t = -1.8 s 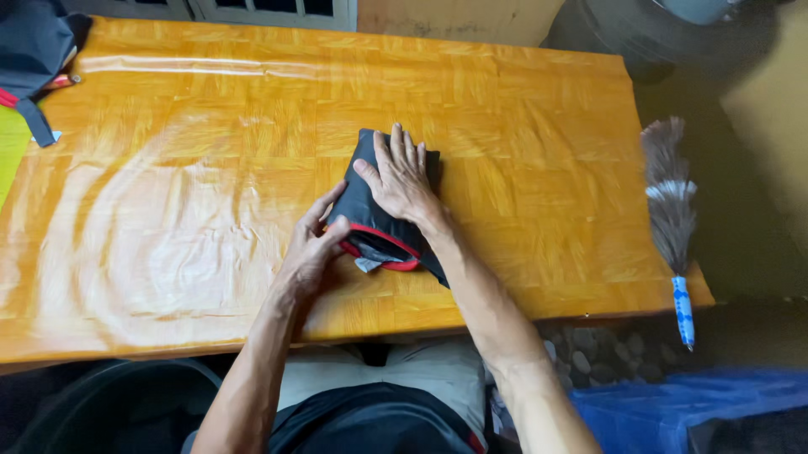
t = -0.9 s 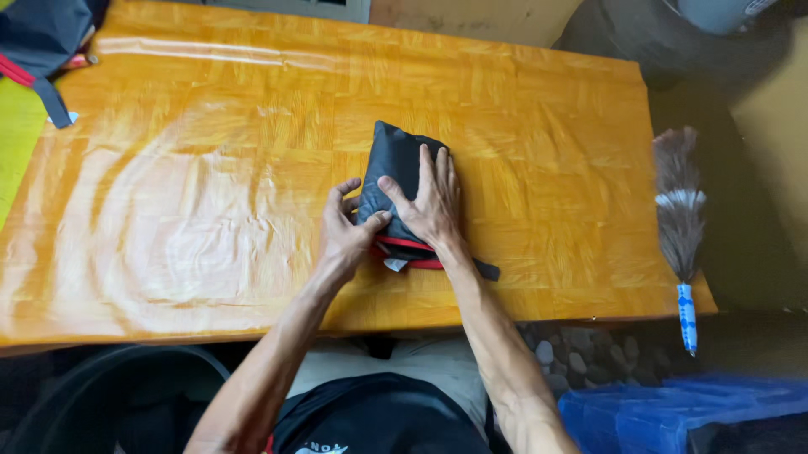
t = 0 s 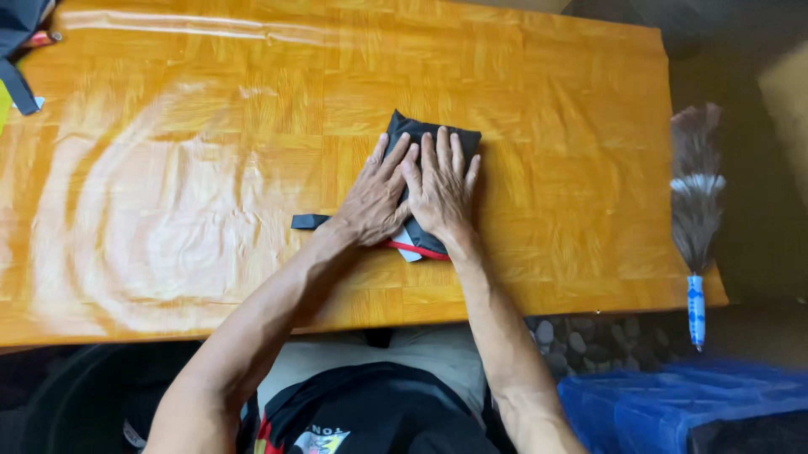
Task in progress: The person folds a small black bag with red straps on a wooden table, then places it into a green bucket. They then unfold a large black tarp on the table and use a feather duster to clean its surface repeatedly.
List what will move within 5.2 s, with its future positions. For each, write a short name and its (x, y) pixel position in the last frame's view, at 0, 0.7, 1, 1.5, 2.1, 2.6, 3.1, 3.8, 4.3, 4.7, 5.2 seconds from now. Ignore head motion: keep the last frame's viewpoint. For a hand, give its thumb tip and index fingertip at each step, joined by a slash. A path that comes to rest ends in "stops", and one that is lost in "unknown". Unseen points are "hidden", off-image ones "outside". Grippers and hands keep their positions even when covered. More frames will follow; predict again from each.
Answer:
black pouch with red zipper: (423, 188) (423, 189) (424, 182) (427, 174) (425, 182) (426, 184) (424, 184) (425, 183) (425, 183) (425, 181) (455, 194)
left hand: (427, 208)/(421, 152) (409, 244)/(400, 186) (404, 226)/(404, 198) (380, 230)/(400, 198) (376, 243)/(395, 216) (439, 217)/(429, 154) (434, 218)/(419, 147) (426, 190)/(407, 145) (425, 192)/(413, 146) (422, 189)/(389, 143) (448, 215)/(465, 189)
right hand: (407, 170)/(428, 143) (407, 246)/(412, 206) (421, 227)/(418, 209) (428, 233)/(418, 194) (461, 244)/(450, 195) (429, 164)/(451, 137) (427, 168)/(449, 136) (432, 186)/(458, 143) (429, 177)/(438, 144) (430, 178)/(454, 143) (493, 169)/(510, 162)

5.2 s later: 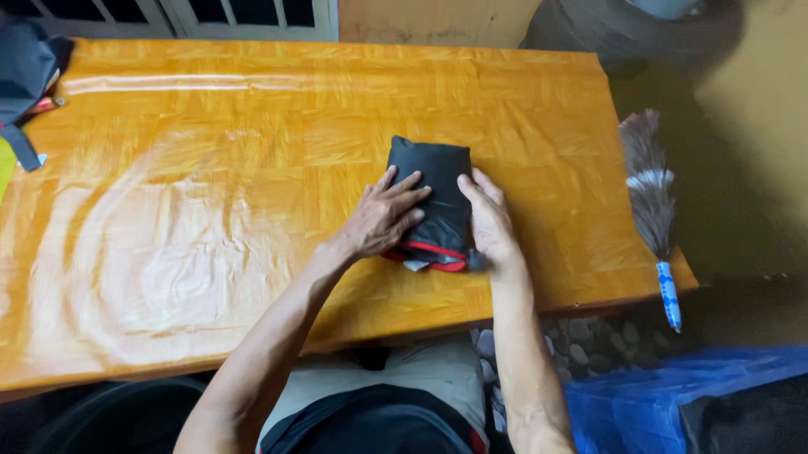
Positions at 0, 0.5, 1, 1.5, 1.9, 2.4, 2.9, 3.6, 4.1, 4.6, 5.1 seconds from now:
left hand: (422, 221)/(434, 196) (421, 194)/(414, 161) (422, 257)/(408, 191) (397, 237)/(409, 215) (393, 236)/(393, 223) (383, 236)/(387, 231) (388, 243)/(388, 241) (385, 254)/(396, 225) (385, 260)/(396, 231) (390, 250)/(390, 249) (430, 236)/(420, 172)
right hand: (457, 176)/(474, 171) (424, 186)/(442, 161) (418, 253)/(429, 191) (446, 235)/(424, 212) (447, 228)/(437, 219) (405, 239)/(410, 193) (408, 193)/(416, 161) (413, 265)/(420, 220) (415, 259)/(449, 193) (420, 254)/(435, 207) (421, 176)/(448, 159)

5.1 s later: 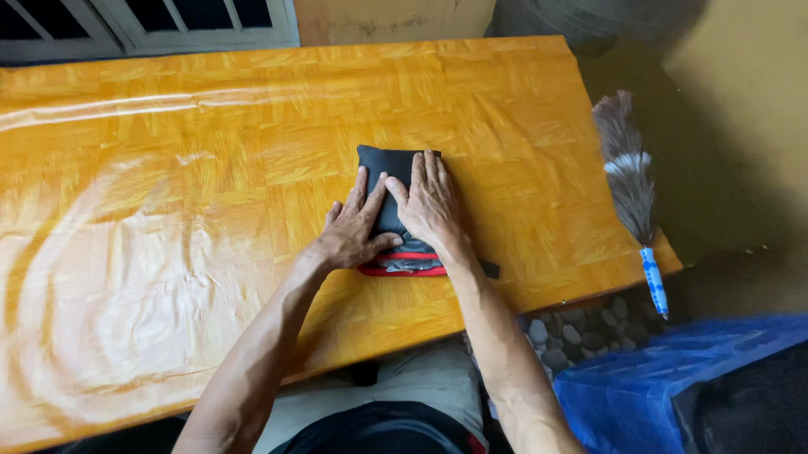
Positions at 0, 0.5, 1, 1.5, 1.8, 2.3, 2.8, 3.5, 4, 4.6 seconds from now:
black pouch with red zipper: (401, 211) (400, 209) (399, 211) (405, 215) (391, 216) (388, 216) (377, 214) (365, 211) stops
left hand: (404, 248)/(387, 181) (405, 192)/(398, 169) (403, 196)/(383, 163) (424, 185)/(431, 174) (425, 236)/(433, 205) (423, 231)/(427, 199) (342, 215)/(303, 209) (353, 272)/(344, 280) (361, 277)/(350, 282) (362, 278)/(352, 283)
right hand: (390, 184)/(418, 162) (400, 192)/(410, 162) (402, 194)/(410, 161) (434, 172)/(425, 163) (437, 191)/(445, 172) (418, 200)/(439, 185) (372, 269)/(332, 232) (358, 305)/(374, 295) (364, 297)/(371, 297) (400, 280)/(398, 269)

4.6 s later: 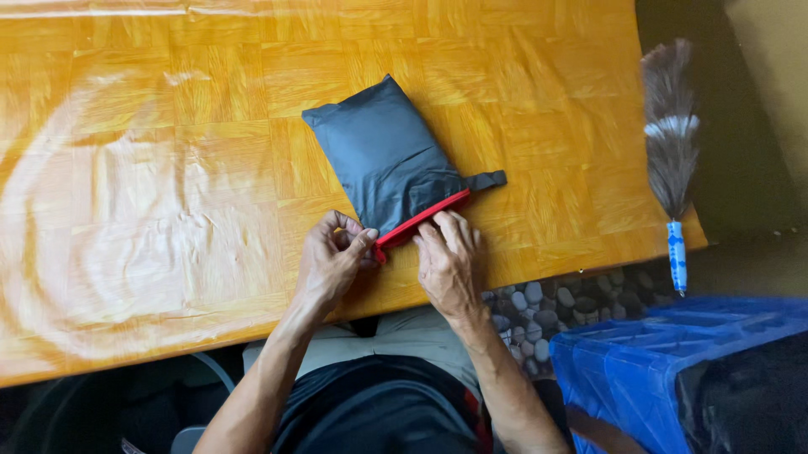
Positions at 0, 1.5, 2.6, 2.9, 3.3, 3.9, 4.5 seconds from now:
black pouch with red zipper: (384, 160) (385, 161) (381, 158) (379, 160) (382, 165) (382, 169) (373, 178)
left hand: (379, 236)/(367, 241) (378, 238)/(360, 233) (375, 243)/(366, 241) (371, 246)/(366, 241) (378, 243)/(350, 227) (358, 241)/(335, 233) (401, 189)/(375, 144)
right hand: (419, 241)/(418, 229) (399, 256)/(412, 253) (390, 255)/(389, 261) (394, 253)/(392, 260) (401, 247)/(402, 251) (469, 233)/(467, 240) (378, 136)/(394, 106)

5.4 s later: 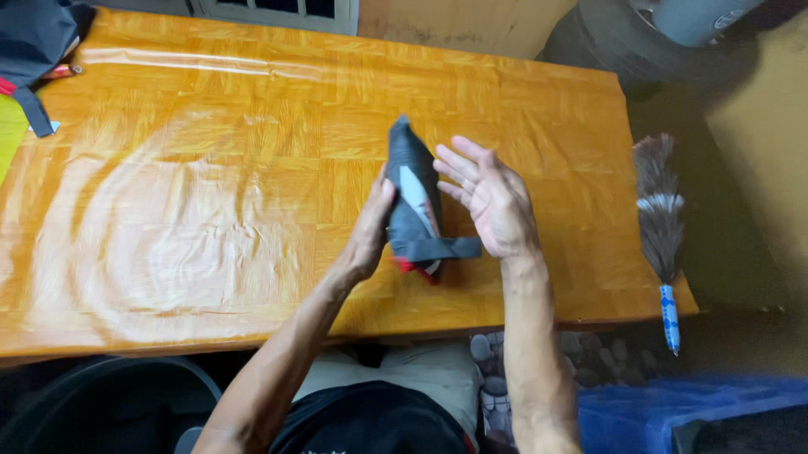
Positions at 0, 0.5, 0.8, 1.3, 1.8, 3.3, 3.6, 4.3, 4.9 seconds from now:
black pouch with red zipper: (413, 199) (413, 233) (414, 233) (415, 232) (424, 236) (420, 234) (420, 231) (420, 240) (439, 229)
left hand: (393, 185)/(385, 169) (438, 222)/(410, 190) (450, 250)/(419, 189) (455, 263)/(416, 191) (439, 296)/(418, 188) (435, 281)/(417, 180) (442, 272)/(418, 192) (434, 278)/(415, 183) (427, 250)/(363, 186)
right hand: (489, 160)/(459, 145) (427, 208)/(434, 181) (426, 211)/(432, 183) (425, 213)/(433, 184) (414, 220)/(419, 187) (415, 215)/(436, 185) (419, 215)/(440, 180) (434, 210)/(446, 189) (583, 228)/(608, 214)

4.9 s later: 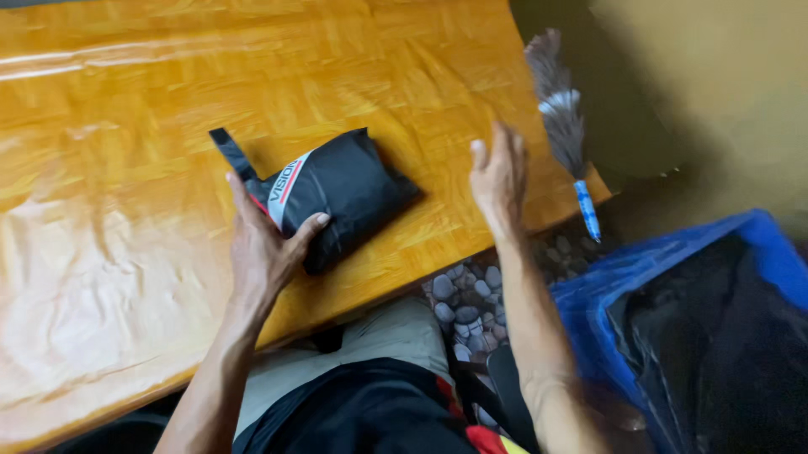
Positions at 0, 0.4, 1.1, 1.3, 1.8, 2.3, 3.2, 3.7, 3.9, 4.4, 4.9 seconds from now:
black pouch with red zipper: (333, 197) (331, 196) (346, 197) (338, 221) (352, 225) (299, 197) (382, 199) (334, 205) (286, 230) outside outside
feather duster with blue handle: (566, 130) (510, 125) (465, 181) (434, 199) (391, 215) (424, 228) (479, 129) (479, 129) (479, 129) hidden hidden
left hand: (327, 223)/(229, 176) (325, 190)/(245, 176) (306, 245)/(306, 211) (332, 334)/(308, 272) (333, 233)/(290, 190) (292, 213)/(254, 196) (365, 230)/(325, 196) (313, 249)/(283, 218) (258, 279)/(266, 261) outside outside
right hand: (479, 150)/(497, 129) (523, 173)/(527, 144) (536, 255)/(524, 212) (507, 269)/(489, 231) (474, 259)/(450, 229) (474, 275)/(454, 258) (423, 174)/(428, 168) (372, 194)/(369, 183) (331, 240)/(319, 197) outside outside

